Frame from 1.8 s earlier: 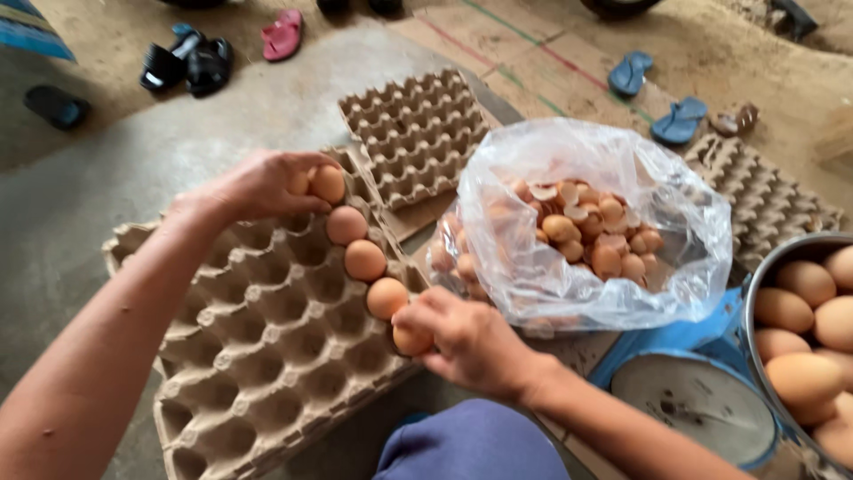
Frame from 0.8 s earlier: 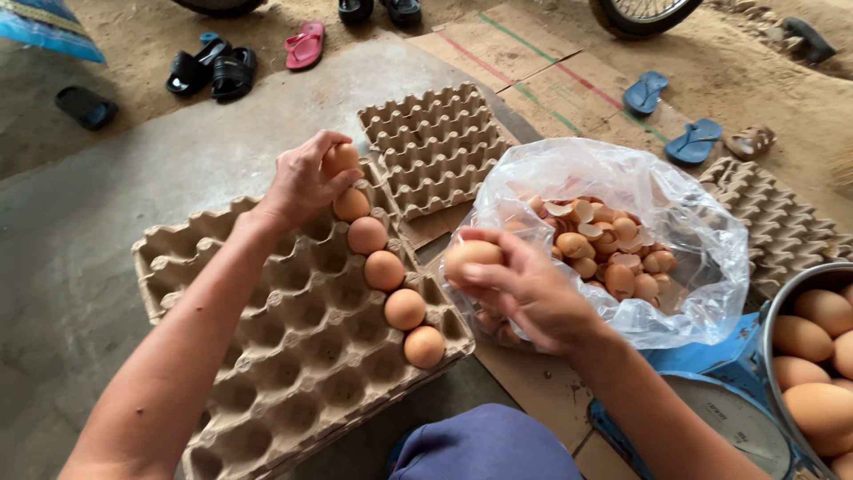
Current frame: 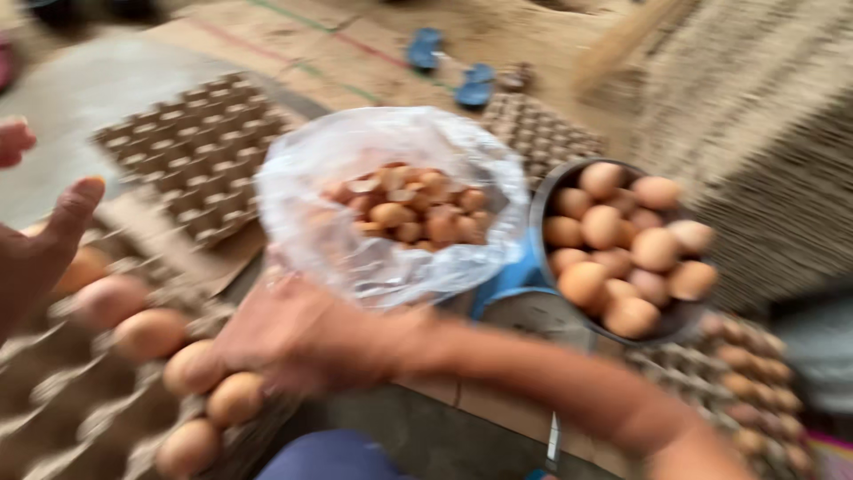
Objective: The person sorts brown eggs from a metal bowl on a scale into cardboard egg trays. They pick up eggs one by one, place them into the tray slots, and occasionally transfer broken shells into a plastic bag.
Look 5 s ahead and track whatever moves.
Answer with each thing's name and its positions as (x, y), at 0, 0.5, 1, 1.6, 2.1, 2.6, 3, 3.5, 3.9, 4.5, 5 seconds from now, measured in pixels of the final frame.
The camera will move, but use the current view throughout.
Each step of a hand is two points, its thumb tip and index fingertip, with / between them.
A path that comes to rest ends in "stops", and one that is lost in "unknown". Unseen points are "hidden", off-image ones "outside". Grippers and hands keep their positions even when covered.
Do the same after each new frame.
brown egg: hidden (605, 230) (592, 229) (248, 225) (166, 401) (178, 399) stops
brown egg: (692, 280) (692, 280) (692, 280) (664, 233) (232, 269) (128, 366) stops
brown egg: (656, 192) (666, 192) (773, 191) hidden hidden hidden (51, 283) (89, 335) stops
pale brown egg: (690, 237) (690, 237) (690, 237) (690, 237) (690, 237) (690, 237) (690, 237) (690, 237) (690, 237) (796, 230) (740, 277)
left hand: (114, 194)/(63, 159) (606, 236)/(640, 213) (592, 248)/(623, 214) (292, 263)/(277, 201) (174, 435)/(151, 371) (138, 440)/(114, 404) outside (56, 272)/(22, 221) (603, 288)/(613, 252) (601, 299)/(593, 256) (651, 313)/(654, 287)
right hand: (268, 378)/(228, 363) (661, 217)/(639, 178) (757, 189)/(756, 165) (633, 247)/(637, 219) (257, 308)/(221, 236) (157, 368)/(99, 362) (54, 321)/outside (91, 317)/(45, 287) (686, 209)/(677, 177) (823, 225)/(784, 217) (698, 295)/(690, 249)

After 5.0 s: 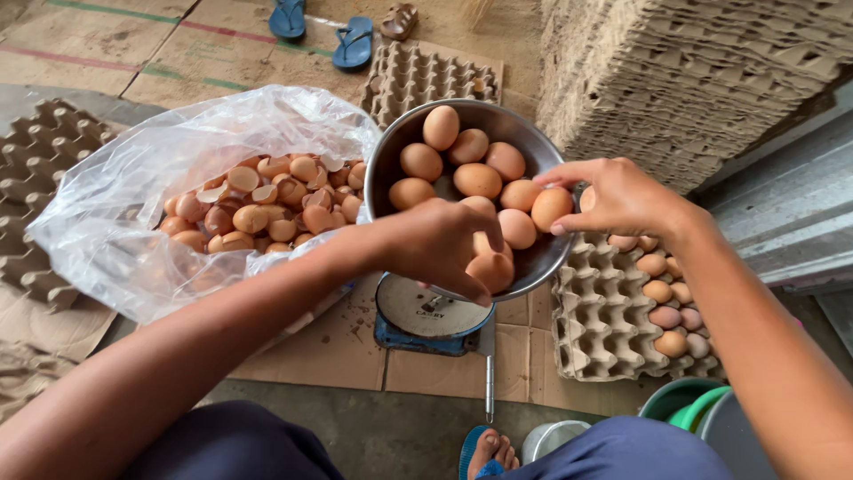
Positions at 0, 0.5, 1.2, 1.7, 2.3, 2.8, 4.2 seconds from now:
brown egg: (489, 272) (504, 255) outside outside stops
brown egg: (552, 208) (581, 188) (258, 147) (26, 259) outside outside outside
pale brown egg: (589, 200) (504, 173) (316, 114) (74, 216) hidden hidden hidden
left hand: (483, 269)/(492, 238) (498, 267)/(507, 238) outside outside outside outside (406, 199)/(420, 185)
right hand: (553, 229)/(542, 181) (575, 212)/(566, 180) (268, 175)/(231, 114) (5, 303)/outside outside outside (443, 93)/(457, 89)

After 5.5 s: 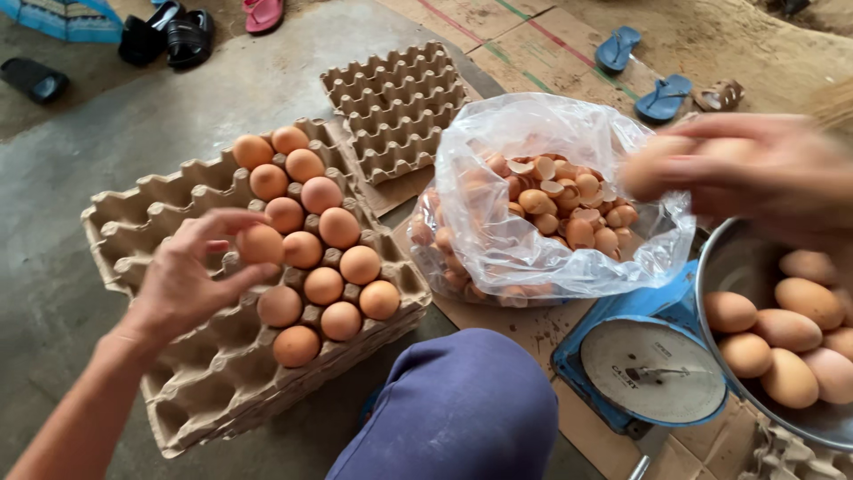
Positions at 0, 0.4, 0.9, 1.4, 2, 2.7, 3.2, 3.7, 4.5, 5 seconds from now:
brown egg: (260, 245) (260, 261) (267, 266) stops
brown egg: (653, 171) (249, 193) (252, 233) stops
brown egg: (730, 155) (289, 174) (245, 163) (207, 173) hidden hidden (235, 202) stops
brown egg: (728, 312) (728, 312) (728, 312) (728, 312) (728, 312) (767, 294) (232, 113) (213, 161) (226, 167) (226, 167)
brown egg: hidden hidden hidden hidden outside outside (812, 267) (608, 301) (258, 361) (269, 364)
brown egg: hidden hidden hidden hidden (823, 266) outside hidden hidden hidden (235, 312)
left hand: (269, 274)/(258, 221) (257, 286)/(245, 242) (170, 235)/(148, 201) (163, 154)/(127, 110) (755, 297)/(787, 260) (769, 320)/(797, 285) (264, 155)/(242, 86) (227, 182)/(197, 145) (207, 153)/(166, 99) (187, 140)/(145, 81)
right hand: (679, 173)/(664, 161) (237, 215)/(234, 176) (214, 189)/(230, 174) (216, 196)/(187, 175) (844, 236)/(849, 215) outside (716, 332)/(730, 314) unknown

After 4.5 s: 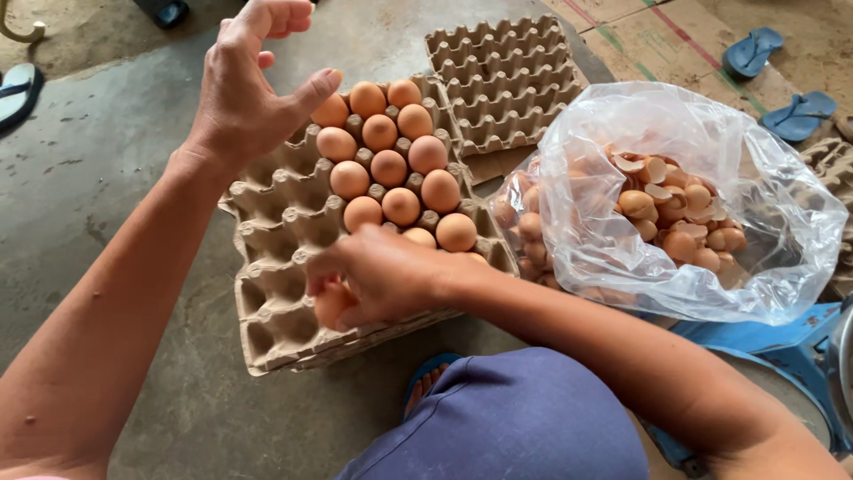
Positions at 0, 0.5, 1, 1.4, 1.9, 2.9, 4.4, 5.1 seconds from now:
brown egg: hidden (322, 252) hidden hidden hidden (331, 267) stops
brown egg: outside outside outside outside (848, 400) (317, 210) (326, 223) (326, 223)
brown egg: hidden hidden outside outside outside outside (313, 187) (313, 187)
brown egg: hidden hidden outside outside outside outside (293, 146) hidden
left hand: (327, 85)/(301, 20) (323, 62)/outside (575, 131)/(598, 48) outside outside/(845, 373) (326, 238)/(317, 188) (275, 209)/(254, 167) outside
right hand: (339, 323)/(316, 293) (330, 259)/(303, 244) (507, 216)/(480, 182) outside outside (786, 276)/(791, 231) (296, 163)/(281, 140) outside

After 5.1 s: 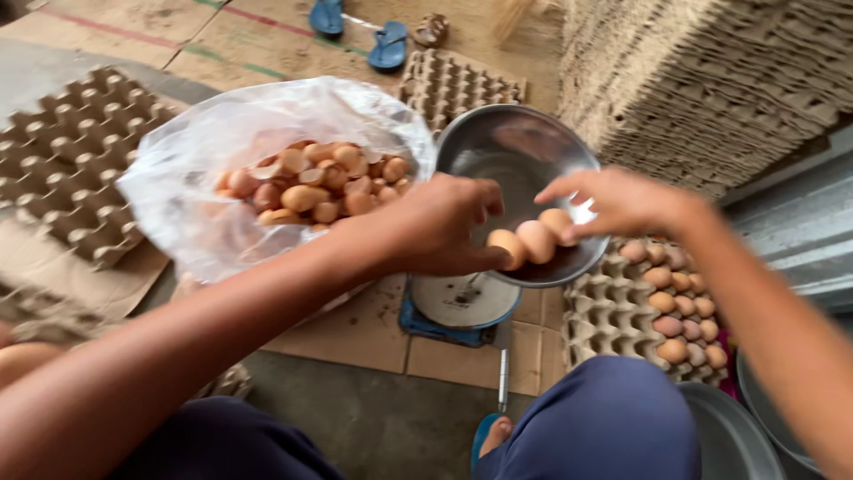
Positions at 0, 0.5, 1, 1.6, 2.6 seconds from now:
brown egg: (505, 248) (308, 228) outside outside outside
pinkish brown egg: (536, 241) (536, 241) (527, 234) hidden outside
brown egg: (558, 225) (594, 203) (554, 216) hidden hidden
left hand: (496, 266)/(489, 212) (510, 268)/(484, 241) outside outside outside
right hand: (564, 230)/(535, 193) (556, 181)/(559, 188) (513, 261)/(511, 245) (494, 248)/(489, 230) outside

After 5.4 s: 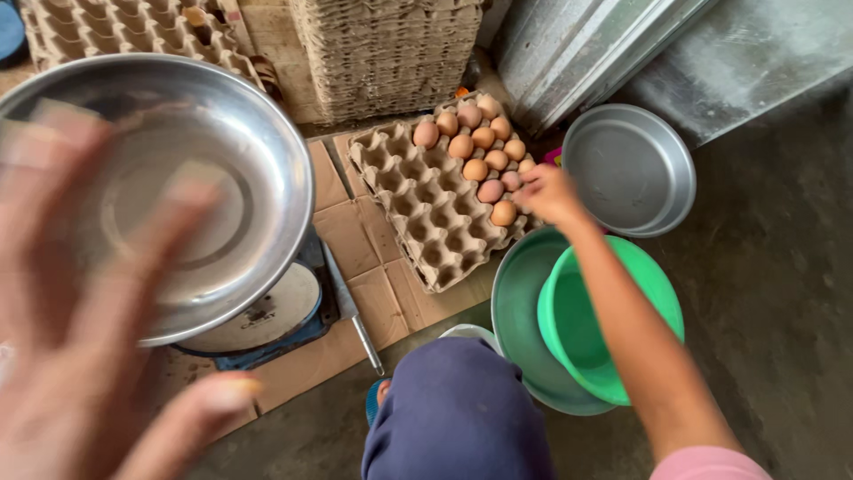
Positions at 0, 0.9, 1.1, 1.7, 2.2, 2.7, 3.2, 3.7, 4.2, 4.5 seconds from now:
pale pinkish egg: hidden (522, 203) (518, 203) (199, 228) (117, 277) stops
orange-brown egg: (504, 212) hidden hidden (236, 190) (193, 260) stops
light brown egg: hidden hidden hidden hidden hidden hidden (506, 156) (443, 115) (167, 220) (123, 225)
pinkish brown egg: (490, 191) (490, 191) (490, 191) (490, 191) (490, 191) (490, 185) (517, 169) (465, 176) (353, 193) (185, 218)
right hand: (513, 198)/(522, 178) (518, 191)/(532, 187) (509, 208)/(528, 186) (213, 238)/(184, 184) (278, 208)/(248, 169) (478, 192)/(495, 173) (505, 145)/(510, 144) (448, 122)/(462, 106) (193, 224)/(183, 190) (417, 114)/(403, 86)

